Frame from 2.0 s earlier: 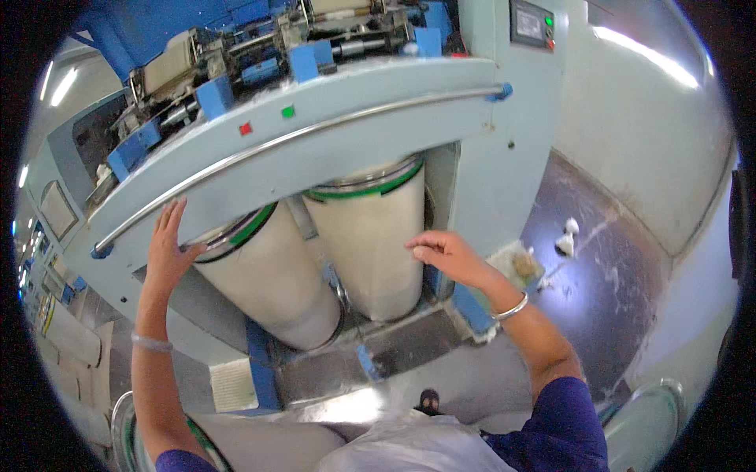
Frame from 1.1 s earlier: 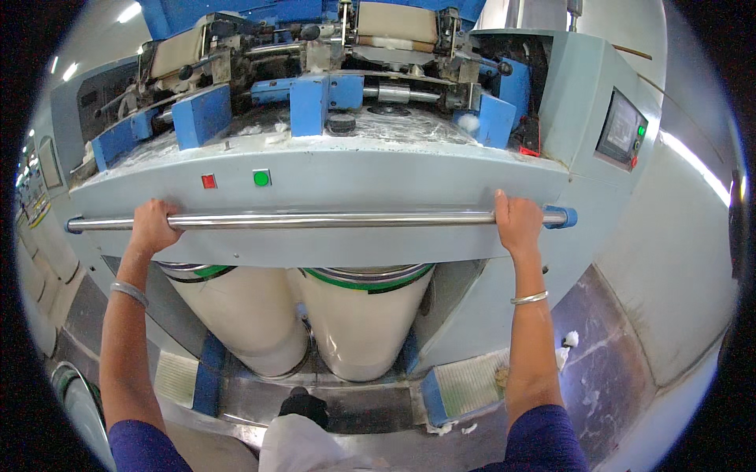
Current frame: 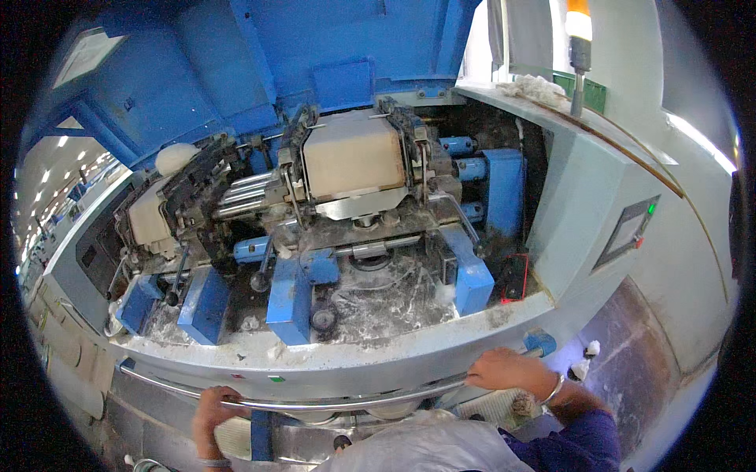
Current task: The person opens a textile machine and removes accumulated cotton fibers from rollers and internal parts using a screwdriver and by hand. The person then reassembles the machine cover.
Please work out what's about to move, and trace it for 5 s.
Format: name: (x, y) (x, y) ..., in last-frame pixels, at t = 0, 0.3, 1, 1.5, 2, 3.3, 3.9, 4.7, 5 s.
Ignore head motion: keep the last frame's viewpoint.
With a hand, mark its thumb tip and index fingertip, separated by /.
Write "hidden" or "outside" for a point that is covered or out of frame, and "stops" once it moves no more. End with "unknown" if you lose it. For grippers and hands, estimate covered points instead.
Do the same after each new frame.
red and black long-shaft cleaning tool: (514, 276) (514, 276) (514, 276) (514, 276) (514, 276) (474, 132) (413, 99) (498, 125) (442, 96)
left hand: (237, 403)/(231, 397) (249, 248)/(245, 232) (386, 220)/(391, 154) (394, 256)/(416, 205) (389, 261)/(410, 211) (392, 281)/(412, 254) (392, 281)/(410, 251) (389, 280)/(406, 255) (385, 268)/(400, 241)
right hand: (468, 383)/(475, 378) (399, 203)/(405, 185) (391, 109)/(398, 101) (348, 87)/(353, 83) (436, 47)/(453, 57) (490, 151)/(477, 107) (428, 102)/(433, 101) (518, 134)/(517, 126) (460, 106)/(462, 101)

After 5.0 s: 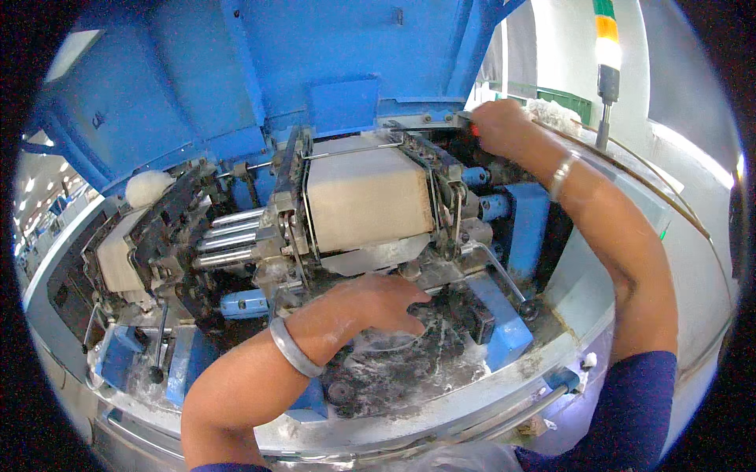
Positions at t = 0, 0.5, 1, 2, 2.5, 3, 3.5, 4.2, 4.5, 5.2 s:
red and black long-shaft cleaning tool: (472, 126) (432, 125) (516, 170) (537, 292) (539, 299) (539, 299) (539, 299) (539, 299) (539, 299) (541, 309)
beige cloth belt roller cover: (366, 197) (366, 197) (366, 197) (366, 197) (363, 195) (358, 157) (351, 105) (357, 106) (350, 101) (350, 101)
small white cotton tuft: hidden hidden hidden hidden hidden hidden (354, 136) (354, 136) (352, 131) (536, 265)
left hand: (417, 337)/(427, 299) (411, 327)/(417, 292) (417, 214)/(437, 179) (418, 307)/(446, 246) (387, 242)/(414, 183) (393, 194)/(415, 137) (383, 80)/(373, 67) (368, 67)/(369, 51) (339, 133)/(337, 140) (529, 266)/(529, 252)
right hand: (487, 137)/(488, 130) (445, 128)/(445, 124) (516, 179)/(513, 167) (521, 291)/(533, 266) (463, 247)/(463, 219) (438, 67)/(435, 73) (398, 48)/(391, 57) (421, 64)/(415, 74) (556, 242)/(557, 240) (532, 325)/(531, 315)

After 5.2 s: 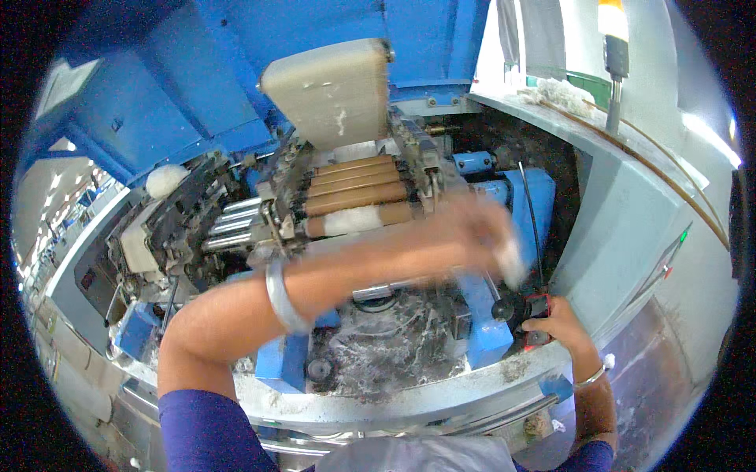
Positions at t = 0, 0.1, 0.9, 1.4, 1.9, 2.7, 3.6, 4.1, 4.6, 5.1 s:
red and black long-shaft cleaning tool: (539, 308) (549, 300) (484, 63) (482, 66) (507, 69) (526, 81) (508, 123) (546, 297) (540, 276) (540, 276)
steel lever with black knob: (251, 309) (251, 309) (251, 309) (251, 309) (251, 309) (251, 309) (251, 309) (251, 309) (252, 290) (246, 210)
steel lever with black knob: (490, 283) (490, 283) (490, 283) (490, 283) (490, 283) (490, 283) (490, 283) (490, 283) (490, 283) (483, 262)
small white cotton tuft: (510, 262) (523, 447) hidden hidden hidden hidden hidden hidden hidden hidden
left hand: (497, 262)/(502, 247) (452, 431)/(509, 401) (419, 366)/(444, 332) (427, 370)/(446, 340) (422, 372)/(436, 343) (424, 373)/(437, 345) (406, 379)/(416, 357) (375, 378)/(402, 340) (230, 303)/(240, 332) (236, 132)/(240, 164)
right hand: (527, 325)/(529, 313) (545, 306)/(544, 299) (491, 79)/(499, 63) (488, 78)/(497, 68) (507, 75)/(517, 70) (520, 88)/(526, 76) (495, 138)/(509, 127) (536, 298)/(547, 278) (484, 331)/(491, 287) (484, 322)/(491, 315)

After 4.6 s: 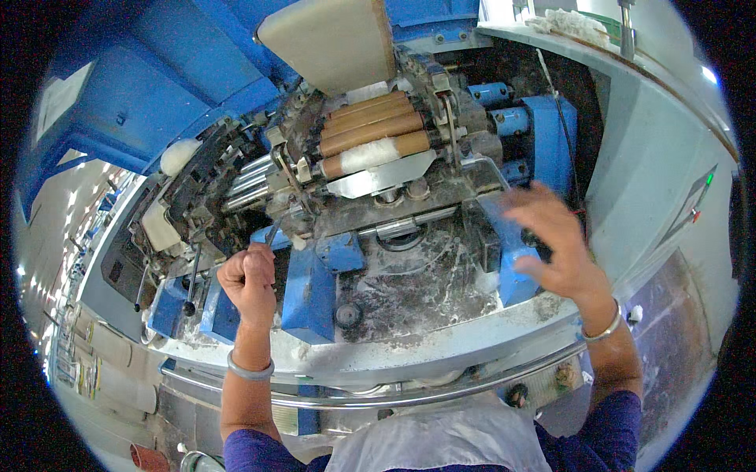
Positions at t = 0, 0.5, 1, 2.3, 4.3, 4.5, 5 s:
steel lever with black knob: (270, 238) (259, 163) (260, 152) (288, 266) stops
steel lever with black knob: (501, 179) (507, 187) (415, 92) (505, 208) stops
metal roller pressure arm: (287, 130) (287, 130) (287, 130) (287, 130) (325, 105) (332, 105) (337, 102)
left hand: (248, 253)/(262, 283) (239, 89)/(247, 119) (247, 99)/(254, 93) (356, 330)/(345, 293) (289, 376)/(253, 364) (286, 373)/(253, 365) (291, 376)/(259, 366)
right hand: (515, 260)/(518, 213) (513, 251)/(521, 245) (344, 134)/(340, 117) (500, 129)/(482, 128) (299, 88)/(307, 77) (307, 92)/(312, 82) (304, 89)/(320, 81)

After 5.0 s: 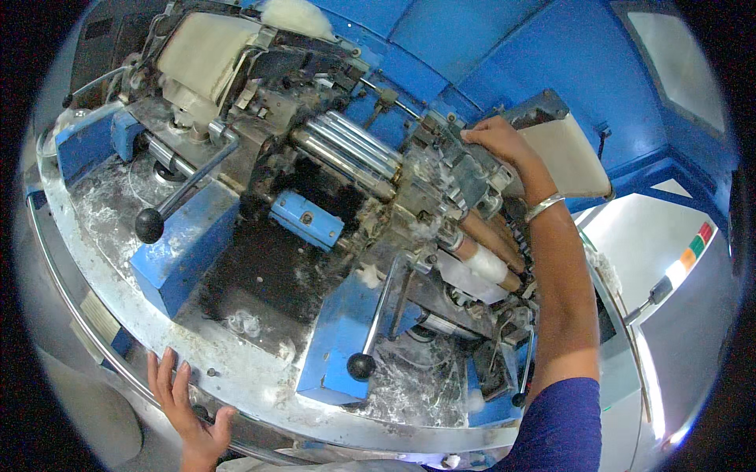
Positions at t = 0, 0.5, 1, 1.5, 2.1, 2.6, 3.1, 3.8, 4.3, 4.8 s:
silver metal guide plate: (469, 283) (469, 283) (469, 283) (469, 283) (469, 283) (469, 283) (469, 283) (454, 271) (449, 267) (448, 265)
metal roller pressure arm: (463, 171) (462, 158) (496, 132) (487, 124) (492, 112) (488, 121) (501, 135) (503, 125) stops
left hand: (230, 405)/(182, 363) (218, 396)/(172, 352) (227, 398)/(178, 351) (218, 391)/(178, 335) (406, 133)/(434, 133) (398, 129)/(424, 130) (473, 173)/(486, 151) (419, 228)/(414, 237) (437, 231)/(428, 230) (433, 244)/(423, 232)
right hand: (465, 136)/(474, 144) (474, 133)/(487, 138) (503, 84)/(506, 80) (493, 84)/(494, 84) (517, 59)/(513, 54) (513, 67)/(507, 62) (528, 71)/(521, 62) (466, 303)/(486, 298) (463, 297)/(485, 283) (444, 374)/(449, 351)

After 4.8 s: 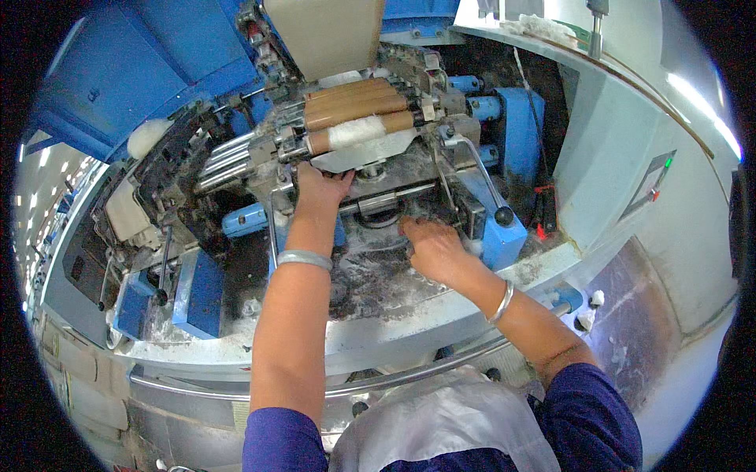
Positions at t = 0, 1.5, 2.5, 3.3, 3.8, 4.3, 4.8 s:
brown roller wrapped in cotton: (359, 131) (372, 131) (315, 118) (393, 213) (375, 206) (392, 220) (391, 215)
silver metal guide plate: (365, 153) (395, 267) (368, 271) stops
left hand: (324, 155)/(328, 150) (327, 130)/(319, 118) (317, 142)/(294, 113) (420, 193)/(416, 182) (409, 172)/(393, 183) (427, 211)/(410, 207) (421, 186)/(408, 189)
right hand: (414, 241)/(404, 219) (421, 266)/(428, 258) (416, 300)/(432, 256) (416, 262)/(413, 219) (356, 226)/(370, 187) (390, 265)/(370, 233) (391, 289)/(399, 245)

